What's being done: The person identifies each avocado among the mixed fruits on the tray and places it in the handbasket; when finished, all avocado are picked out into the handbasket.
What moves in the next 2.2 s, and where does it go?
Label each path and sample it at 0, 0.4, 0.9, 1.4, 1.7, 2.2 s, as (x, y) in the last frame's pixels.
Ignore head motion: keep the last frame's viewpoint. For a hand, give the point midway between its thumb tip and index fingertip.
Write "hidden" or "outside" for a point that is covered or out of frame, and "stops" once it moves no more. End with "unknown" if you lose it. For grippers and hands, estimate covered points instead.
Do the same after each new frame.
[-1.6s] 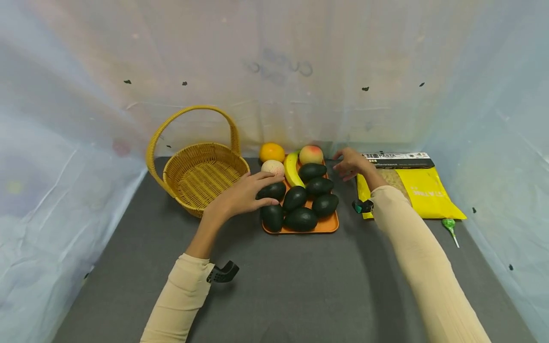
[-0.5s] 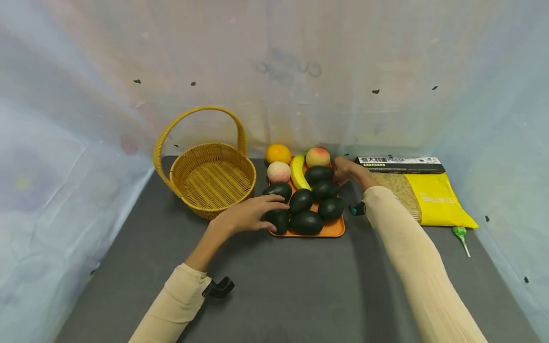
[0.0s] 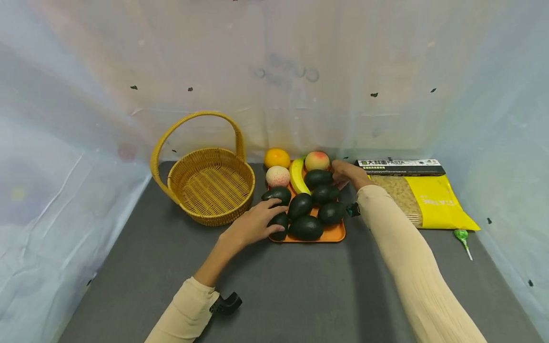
dark green avocado: (278, 227) (279, 226) (280, 226) (282, 219) (276, 204) (244, 178)
left hand: (283, 221) (285, 224) (286, 226) (285, 220) (279, 207) (250, 181)

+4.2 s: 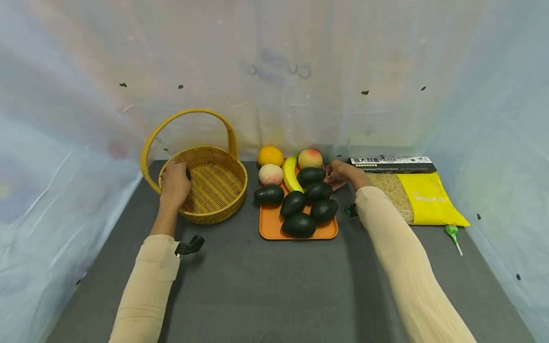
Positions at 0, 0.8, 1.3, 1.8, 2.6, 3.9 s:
left hand: (183, 173) (187, 171) (194, 168) (205, 160) (252, 168) (280, 191)

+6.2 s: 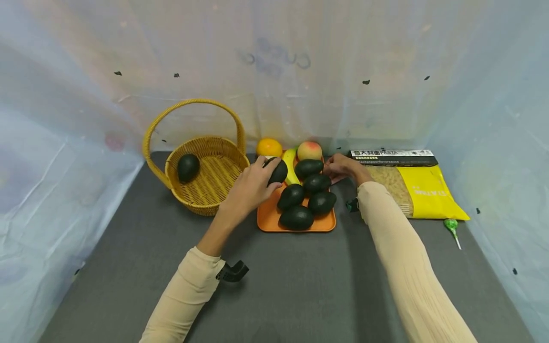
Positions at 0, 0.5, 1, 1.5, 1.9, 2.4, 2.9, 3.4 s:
dark green avocado: (274, 171) (264, 171) (259, 168) (247, 161) (226, 150) (219, 144) (218, 149) (215, 151)
left hand: (278, 173) (266, 170) (258, 166) (247, 161) (226, 148) (219, 140) (218, 146) (215, 149)

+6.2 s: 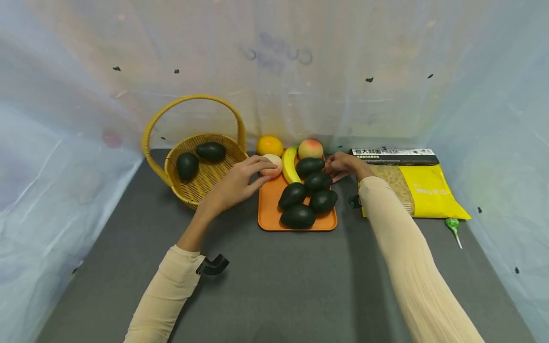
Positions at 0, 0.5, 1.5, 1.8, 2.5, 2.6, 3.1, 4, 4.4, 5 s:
dark green avocado: (298, 216) (298, 216) (299, 217) (299, 217) (297, 214) (296, 213) (294, 207) (271, 180) (255, 167) (231, 155)
left hand: (270, 174) (293, 207) (300, 221) (301, 220) (299, 216) (298, 216) (296, 210) (271, 180) (254, 166) (231, 154)

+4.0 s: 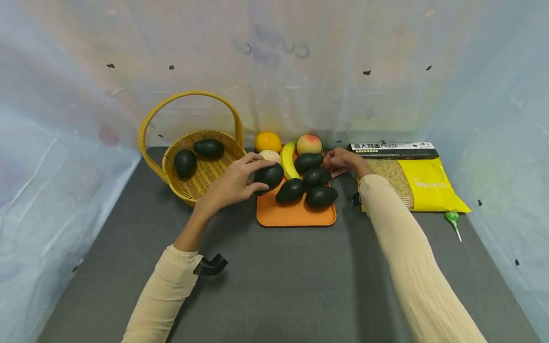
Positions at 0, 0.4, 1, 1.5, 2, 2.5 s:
dark green avocado: (269, 176) (252, 163) (228, 152) (221, 150) (226, 156) (227, 158)
left hand: (269, 176) (251, 162) (228, 151) (222, 148) (228, 153) (225, 154)

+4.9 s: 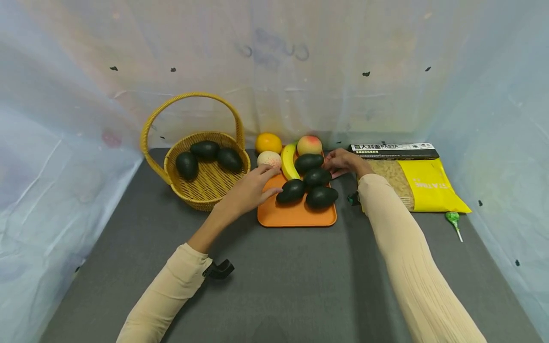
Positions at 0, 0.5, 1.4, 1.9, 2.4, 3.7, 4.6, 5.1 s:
dark green avocado: (291, 191) (291, 191) (293, 191) (291, 187) (288, 179) (207, 159) (207, 167) (207, 168)
left hand: (278, 182) (294, 194) (295, 194) (293, 188) (290, 181) (207, 156) (205, 165) (204, 164)

